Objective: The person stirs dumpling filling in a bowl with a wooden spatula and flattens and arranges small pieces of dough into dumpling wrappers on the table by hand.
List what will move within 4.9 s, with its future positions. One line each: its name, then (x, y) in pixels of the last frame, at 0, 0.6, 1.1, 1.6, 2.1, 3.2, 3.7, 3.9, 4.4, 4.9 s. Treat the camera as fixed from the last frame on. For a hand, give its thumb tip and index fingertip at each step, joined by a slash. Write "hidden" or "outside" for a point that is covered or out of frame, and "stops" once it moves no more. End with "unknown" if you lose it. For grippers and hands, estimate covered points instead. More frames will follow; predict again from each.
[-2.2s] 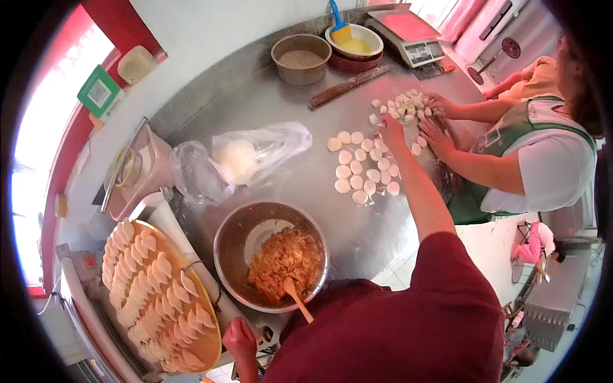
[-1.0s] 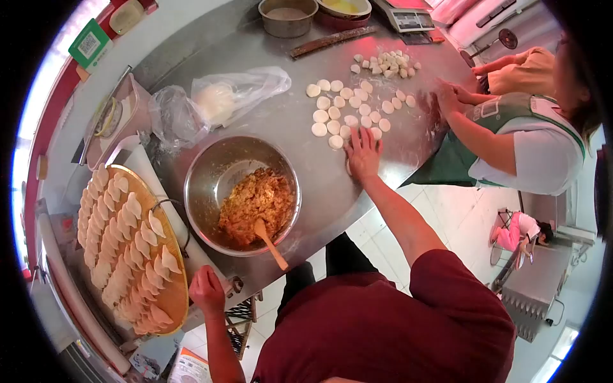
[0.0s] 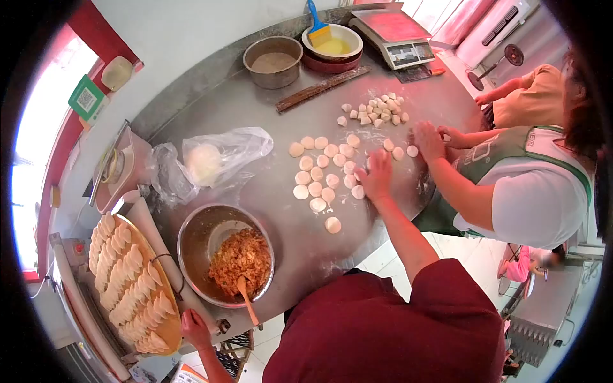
round dough piece: hidden (360, 142) (379, 190) (374, 191) (359, 182) stops
round dough piece: (342, 121) (342, 121) (342, 121) (342, 121) (342, 121) (350, 120) (339, 225) (345, 231) (339, 240) (339, 244)
right hand: (351, 172)/(365, 152) (359, 149)/(358, 140) (375, 188)/(379, 173) (369, 165)/(373, 152) (349, 124)/(348, 115) (351, 126)/(352, 118) (340, 232)/(343, 225) (344, 235)/(346, 226) (340, 243)/(344, 235) (340, 245)/(347, 238)

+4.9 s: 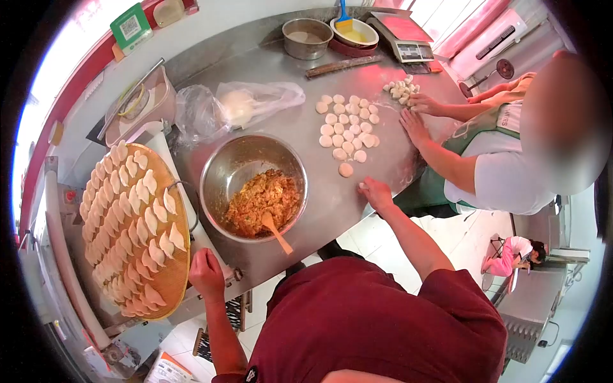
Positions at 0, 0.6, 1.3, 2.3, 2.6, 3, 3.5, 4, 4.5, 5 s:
round dough piece: (362, 186) (361, 178) (360, 171) (357, 160) stops
round dough piece: hidden hidden hidden hidden hidden (383, 83) (372, 169) (373, 170) hidden hidden
right hand: (360, 190)/(366, 184) (363, 163)/(373, 152) (358, 184)/(366, 166) (356, 147)/(370, 128) (369, 112)/(379, 100) (381, 93)/(379, 90) (374, 165)/(375, 166) (371, 172)/(377, 166) (373, 171)/(372, 165) (370, 150)/(378, 138)

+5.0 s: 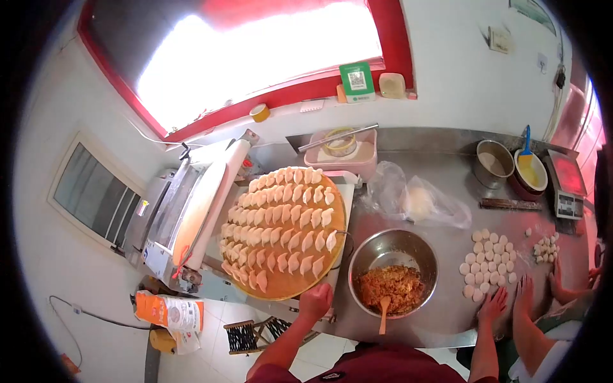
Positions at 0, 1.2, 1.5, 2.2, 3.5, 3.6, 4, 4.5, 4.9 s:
round dough piece: hidden hidden hidden (483, 314) (496, 292) stops
right hand: (491, 295)/(503, 287) (492, 301)/(503, 297) (491, 300)/(502, 297) (484, 311)/(491, 308) (525, 258)/(534, 249) (531, 247)/(537, 237) (521, 258)/(523, 254) (483, 318)/(484, 319) (477, 328)/(483, 320)

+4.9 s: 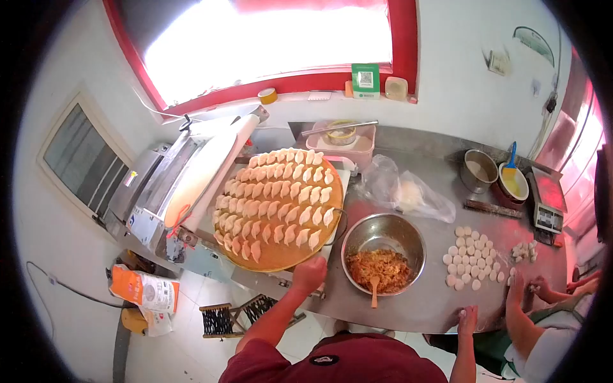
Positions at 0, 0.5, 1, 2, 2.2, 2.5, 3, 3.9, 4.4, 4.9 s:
round dough piece: (463, 313) (461, 316) (455, 318) (453, 319) hidden hidden hidden (458, 291) stops
right hand: (459, 317)/(465, 310) (457, 320)/(462, 316) (453, 322)/(458, 315) (453, 321)/(457, 312) (460, 303)/(468, 298) (460, 299)/(472, 291) (461, 302)/(471, 295) (494, 284)/(510, 280) unknown

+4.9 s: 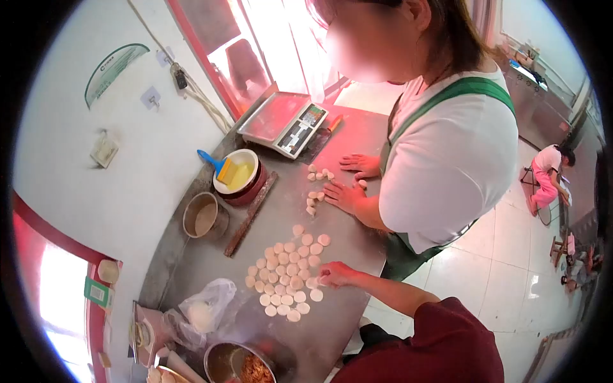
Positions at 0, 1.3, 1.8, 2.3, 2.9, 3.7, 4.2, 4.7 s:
round dough piece: hidden (323, 295) (321, 291) (340, 302) (339, 310) (339, 309) stops
left hand: (252, 376)/(243, 365) (310, 334)/(300, 328) (307, 369)/(298, 360) (301, 371)/(296, 366) stops
right hand: (324, 277)/(326, 276) (323, 299)/(323, 295) (324, 294)/(323, 290) (343, 304)/(340, 292) (343, 314)/(336, 308) (328, 310)/(327, 294) (326, 294)/(323, 280) (338, 298)/(343, 286)

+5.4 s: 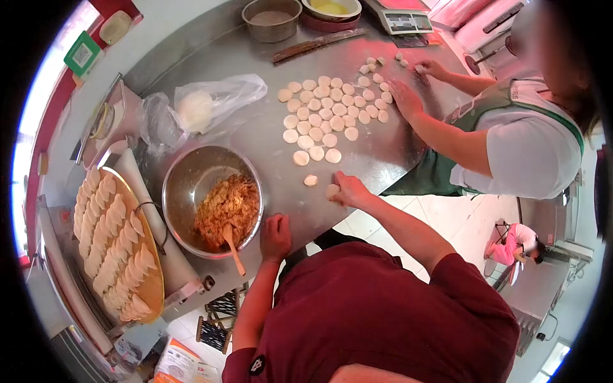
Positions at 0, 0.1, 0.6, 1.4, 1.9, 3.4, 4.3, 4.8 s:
round dough piece: (310, 180) (310, 180) (354, 171) (350, 180) (349, 185) hidden hidden hidden
round dough piece: (332, 191) (318, 191) stops
round dough piece: hidden hidden hidden hidden hidden hidden (338, 72) (335, 183)
right hand: (331, 194)/(337, 184) (323, 193)/(329, 182) (351, 170)/(348, 167) (346, 190)/(352, 179) (348, 192)/(346, 181) (323, 182)/(326, 153) (338, 69)/(337, 64) (339, 183)/(338, 176)

